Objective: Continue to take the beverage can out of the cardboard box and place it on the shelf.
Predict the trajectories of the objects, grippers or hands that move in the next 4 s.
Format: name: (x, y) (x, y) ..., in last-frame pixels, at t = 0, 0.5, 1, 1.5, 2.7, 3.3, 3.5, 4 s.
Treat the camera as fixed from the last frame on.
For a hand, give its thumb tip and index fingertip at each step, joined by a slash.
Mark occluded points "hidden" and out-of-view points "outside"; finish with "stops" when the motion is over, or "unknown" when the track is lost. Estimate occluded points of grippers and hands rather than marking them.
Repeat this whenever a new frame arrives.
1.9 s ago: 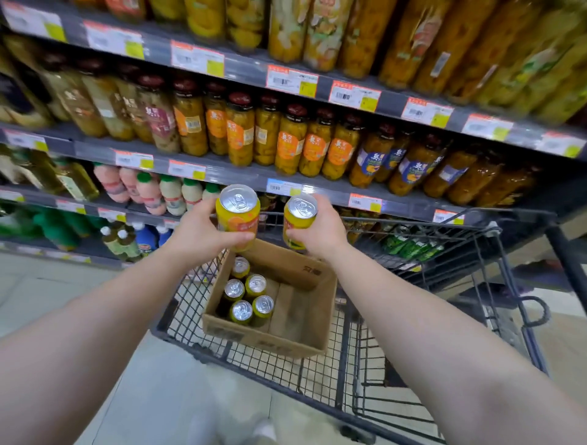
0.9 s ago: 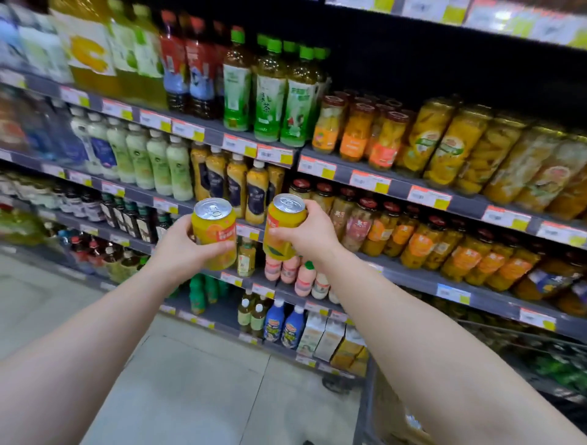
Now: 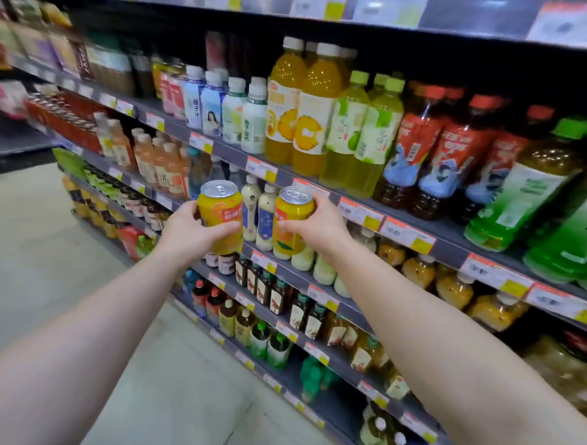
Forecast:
yellow beverage can: (293, 220) (178, 157) (148, 109) (137, 82) (148, 82) (138, 77) stops
yellow beverage can: (221, 216) (104, 145) (97, 102) (98, 78) (101, 65) (97, 64) (105, 64) (148, 81)
left hand: (240, 220)/(215, 204) (123, 152)/(114, 140) (110, 107)/(103, 101) (111, 83)/(106, 79) (111, 71)/(115, 64) (107, 70)/(113, 64) (113, 71)/(121, 66) (104, 65)/(126, 65)
right hand: (273, 224)/(298, 195) (157, 155)/(191, 140) (127, 106)/(155, 95) (120, 77)/(149, 65) (137, 89)/(157, 88) (133, 84)/(149, 75) (102, 80)/(128, 69) (146, 91)/(167, 89)

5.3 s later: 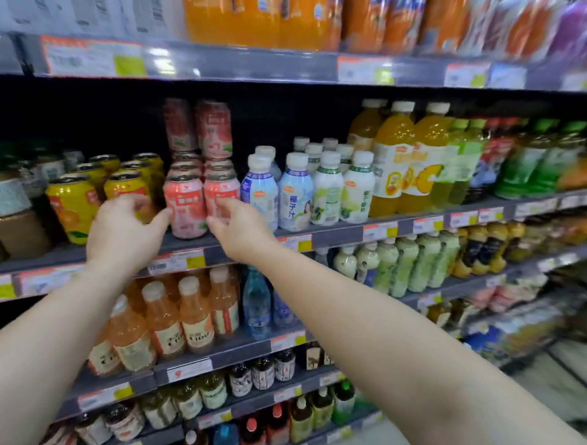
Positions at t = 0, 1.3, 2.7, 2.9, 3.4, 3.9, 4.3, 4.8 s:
left hand: (170, 207)/(148, 202) outside outside outside outside outside outside outside
right hand: (210, 216)/(219, 202) outside outside outside outside outside outside outside

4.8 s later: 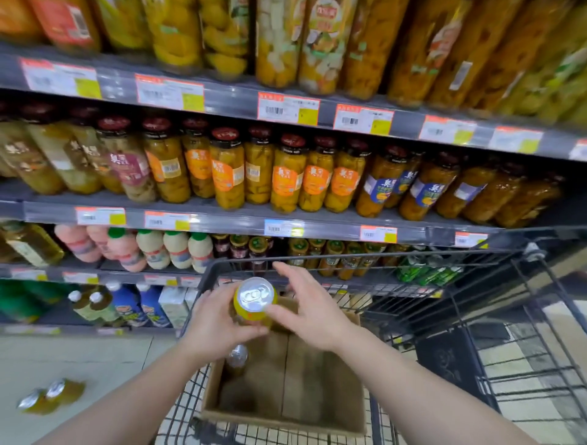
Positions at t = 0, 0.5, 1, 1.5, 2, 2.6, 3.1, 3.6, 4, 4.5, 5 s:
yellow beverage can: (254, 304) (219, 310) (215, 307) outside hidden hidden hidden hidden hidden hidden hidden
yellow beverage can: (238, 358) (234, 360) (266, 346) (12, 267) hidden hidden hidden hidden outside outside outside
left hand: (270, 330)/(259, 290) (234, 336)/(218, 299) (232, 329)/(214, 289) outside unknown
right hand: (263, 309)/(272, 264) (231, 376)/(231, 335) (264, 366)/(265, 325) outside unknown

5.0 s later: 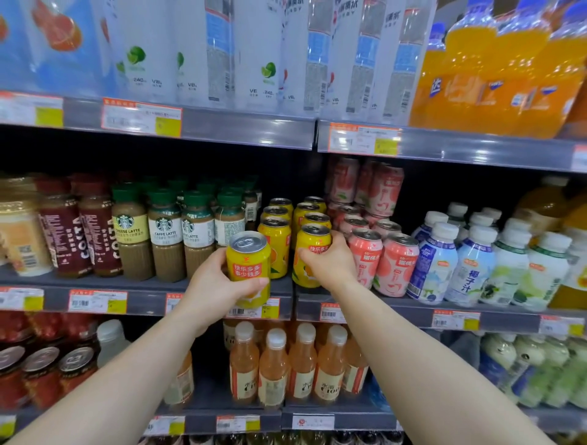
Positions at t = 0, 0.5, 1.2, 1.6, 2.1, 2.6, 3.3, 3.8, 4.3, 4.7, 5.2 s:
yellow beverage can: (249, 268) (262, 257) (271, 250) (273, 254) (276, 250) stops
left hand: (270, 279)/(251, 249) (282, 273)/(264, 246) (233, 277)/(214, 248) (228, 283)/(214, 253) (237, 282)/(224, 253) (247, 290)/(232, 257) (428, 332)/(400, 303) outside outside outside outside
right hand: (296, 247)/(320, 234) (257, 283)/(275, 251) (257, 263)/(274, 258) (268, 267)/(283, 260) (250, 284)/(256, 262) (251, 281)/(260, 259) (471, 357)/(468, 331) outside outside outside outside

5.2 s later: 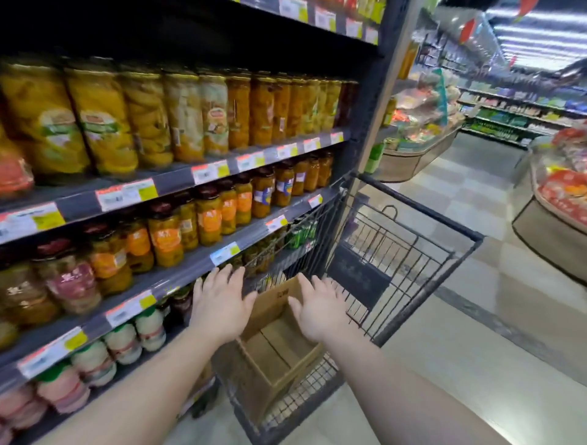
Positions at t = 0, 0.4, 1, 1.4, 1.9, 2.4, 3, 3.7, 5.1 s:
yellow beverage can: hidden (240, 340) (240, 340) (237, 342) (262, 336) (278, 269) hidden hidden hidden
left hand: (255, 286)/(241, 262) (260, 272)/(244, 255) (244, 316)/(225, 312) (240, 320)/(221, 314) (249, 322)/(229, 308) (267, 294)/(227, 267) outside unknown
right hand: (291, 292)/(302, 269) (281, 278)/(281, 260) (250, 340)/(243, 319) (235, 355)/(236, 338) (261, 350)/(255, 331) (272, 281)/(254, 257) unknown

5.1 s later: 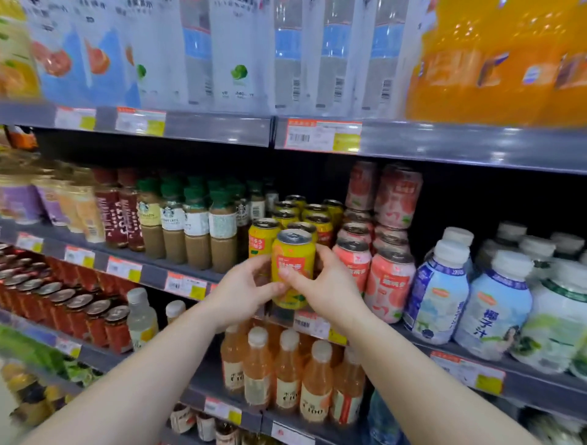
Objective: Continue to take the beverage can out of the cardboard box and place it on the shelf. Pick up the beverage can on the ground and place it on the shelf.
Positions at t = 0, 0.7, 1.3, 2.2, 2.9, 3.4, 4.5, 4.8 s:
yellow beverage can: (293, 269) (288, 263) (290, 260) (290, 256) (288, 255) (288, 255) hidden hidden
left hand: (286, 284)/(288, 260) (280, 274)/(285, 248) (274, 267)/(281, 245) (259, 274)/(261, 246) (258, 286)/(254, 255) outside/(355, 414) unknown
right hand: (277, 267)/(301, 243) (273, 265)/(302, 242) (276, 260)/(308, 241) (274, 263)/(296, 243) (276, 290)/(304, 266) outside unknown

